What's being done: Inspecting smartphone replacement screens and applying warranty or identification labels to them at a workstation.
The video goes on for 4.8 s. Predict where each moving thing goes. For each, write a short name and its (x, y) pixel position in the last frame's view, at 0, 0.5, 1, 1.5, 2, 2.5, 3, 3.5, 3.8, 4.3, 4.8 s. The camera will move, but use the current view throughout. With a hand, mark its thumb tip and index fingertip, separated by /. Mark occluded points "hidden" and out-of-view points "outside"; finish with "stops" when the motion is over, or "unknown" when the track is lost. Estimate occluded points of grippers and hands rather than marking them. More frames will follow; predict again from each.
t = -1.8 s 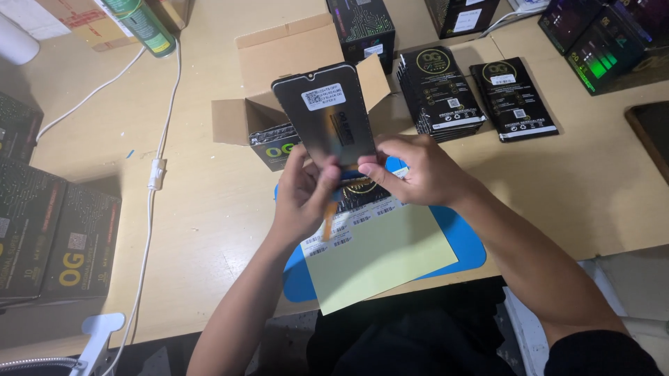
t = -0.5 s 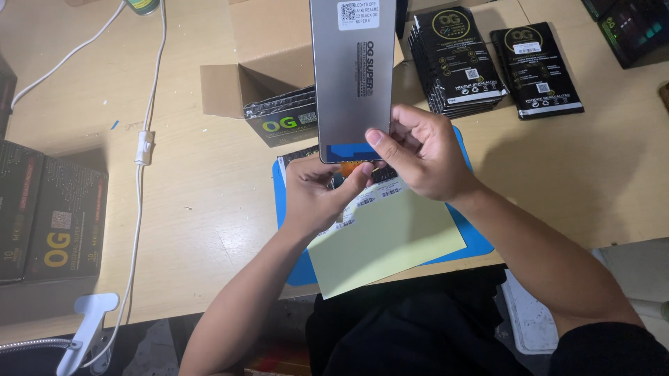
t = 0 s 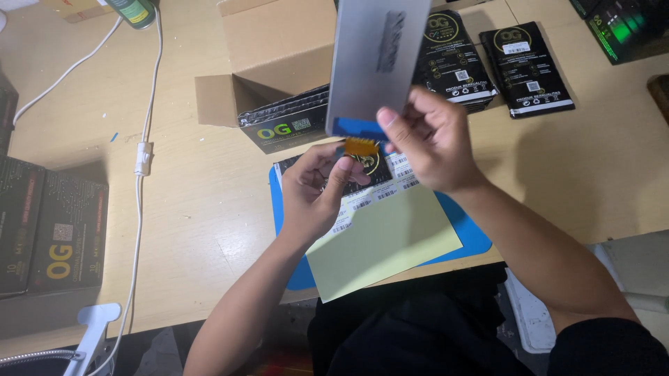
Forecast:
phone replacement screen with orange flex cable: (376, 54) (430, 28) (411, 40) (374, 58) (326, 131) (334, 117) (300, 99) (341, 106) (334, 103) (301, 106) (308, 146)
left hand: (353, 161)/(356, 146) (371, 186)/(365, 166) (384, 222)/(383, 207) (358, 178)/(359, 177) (352, 169)/(356, 170) (343, 163)/(354, 165) (252, 120)/(248, 114) (329, 157)/(322, 134) (320, 148)/(317, 126) (279, 169)/(276, 140) (280, 191)/(283, 165)
right hand: (380, 116)/(379, 123) (440, 55)/(430, 56) (424, 67)/(416, 74) (388, 102)/(396, 117) (355, 149)/(346, 168) (356, 151)/(355, 165) (378, 109)/(376, 100) (406, 77)/(404, 73) (355, 157)/(362, 165) (402, 132)/(403, 129) (395, 160)/(402, 160)

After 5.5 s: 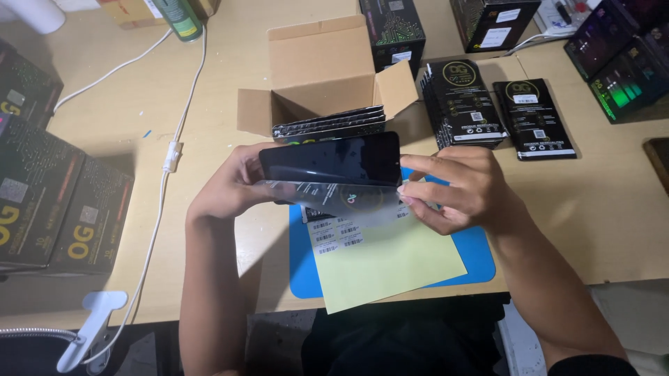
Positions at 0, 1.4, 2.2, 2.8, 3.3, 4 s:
phone replacement screen with orange flex cable: (330, 161) (353, 175) (357, 160) (351, 135) (370, 129) (372, 128)
left hand: (296, 196)/(303, 171) (304, 176)/(320, 169) (314, 154)/(324, 165) (312, 134)/(331, 141) (325, 143)/(352, 133) (314, 145)/(340, 147)
right hand: (408, 193)/(409, 197) (416, 146)/(416, 157) (425, 138)/(424, 145) (439, 118)/(438, 120) (350, 198)/(338, 170) (455, 116)/(440, 70)

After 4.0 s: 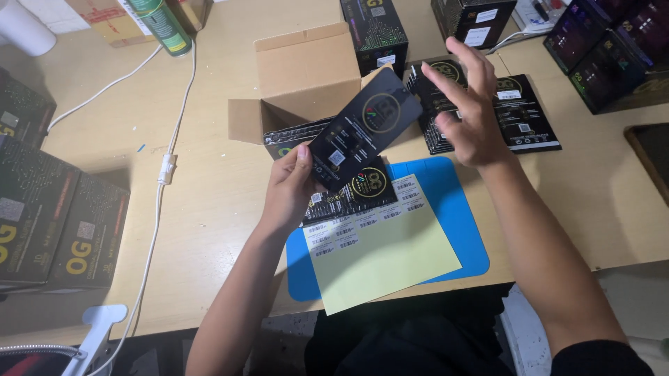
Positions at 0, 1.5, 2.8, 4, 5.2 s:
phone replacement screen with orange flex cable: (361, 129) (371, 143) (368, 137) (372, 139) (367, 129)
left hand: (306, 148)/(331, 149) (362, 177)/(357, 148) (350, 168)/(354, 153) (345, 168)/(349, 151) (347, 165)/(346, 143)
right hand: (441, 113)/(423, 70) (396, 130)/(409, 139) (418, 114)/(417, 106) (469, 106)/(432, 73) (382, 144)/(364, 142)

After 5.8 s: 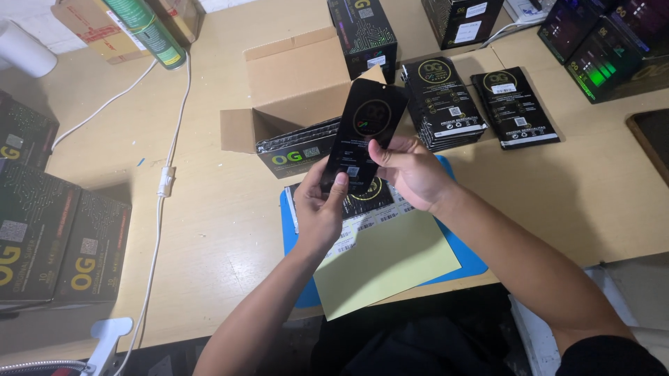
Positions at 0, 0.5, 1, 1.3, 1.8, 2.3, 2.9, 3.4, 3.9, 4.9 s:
phone replacement screen with orange flex cable: (363, 138) (356, 137) (361, 139) (361, 140) (354, 168) (377, 134) (359, 158) (372, 167) (385, 199) (331, 145)
left hand: (344, 171)/(342, 149) (338, 174)/(336, 152) (341, 172)/(340, 150) (345, 177)/(343, 156) (341, 171)/(348, 164) (356, 185)/(357, 187) (351, 181)/(358, 170) (361, 192)/(364, 187) (368, 211)/(384, 200) (336, 200)/(315, 141)
right hand: (371, 146)/(360, 140) (386, 142)/(362, 138) (386, 133)/(378, 149) (373, 140)/(365, 147) (370, 166)/(376, 181) (393, 135)/(386, 146) (382, 160)/(382, 174) (402, 125)/(388, 128) (397, 183)/(388, 165) (361, 256)/(362, 239)

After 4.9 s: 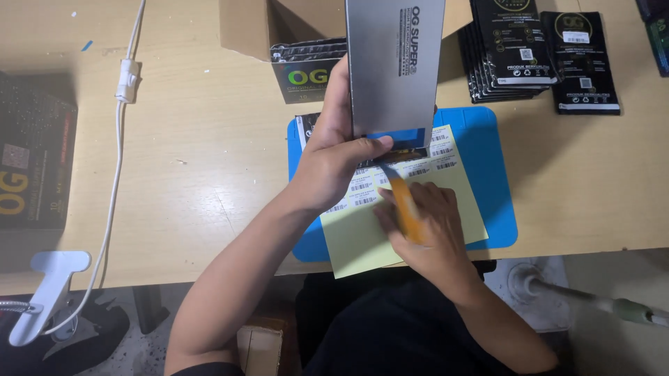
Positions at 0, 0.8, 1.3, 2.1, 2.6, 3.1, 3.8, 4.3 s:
phone replacement screen with orange flex cable: (394, 57) (387, 60) (393, 60) (393, 48) (397, 63) (396, 66) (435, 93) (507, 33)
small white barcode label: hidden hidden hidden (429, 201) (426, 51) (414, 49) (445, 73) (540, 7)
left hand: (386, 140)/(368, 48) (379, 132)/(356, 54) (382, 133)/(362, 59) (380, 133)/(373, 48) (385, 142)/(389, 70) (386, 133)/(387, 64) (410, 156)/(429, 80) (404, 171)/(386, 93)
right hand: (379, 209)/(384, 189) (375, 217)/(385, 198) (376, 211)/(387, 204) (434, 202)/(445, 195) (440, 43)/(448, 41) (436, 40)/(466, 3) (451, 88)/(448, 64) (548, 22)/outside

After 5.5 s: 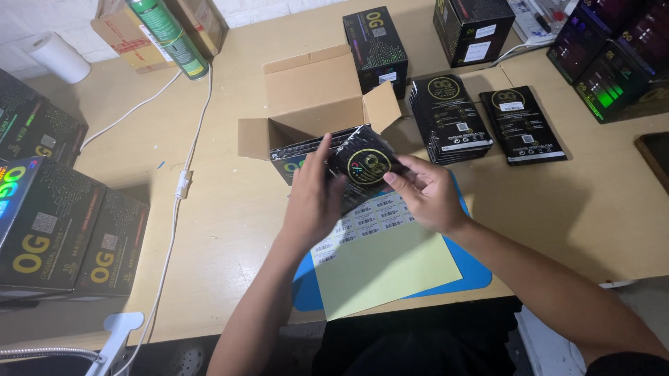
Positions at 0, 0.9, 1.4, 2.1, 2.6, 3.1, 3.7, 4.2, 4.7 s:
black OG screen sleeve: (353, 172) (463, 99) (437, 115) stops
black OG screen sleeve: hidden (327, 138) (360, 165) (357, 184) (354, 179) (352, 197) (342, 202) stops
phone replacement screen with orange flex cable: hidden hidden hidden hidden (424, 126) (434, 163) (373, 153) (390, 125) (380, 130)
left hand: (342, 179)/(328, 136) (329, 130)/(328, 117) (390, 192)/(332, 131) (375, 204)/(376, 162) (380, 205)/(354, 153) (383, 207)/(380, 184) (373, 200)/(366, 187) (386, 208)/(398, 211) (391, 210)/(393, 203)
right hand: (390, 177)/(384, 160) (470, 107)/(486, 92) (366, 206)/(381, 194) (403, 184)/(407, 183) (476, 106)/(469, 111) (467, 111)/(459, 120) (394, 187)/(396, 188) (408, 185)/(405, 185) (398, 183)/(394, 185)

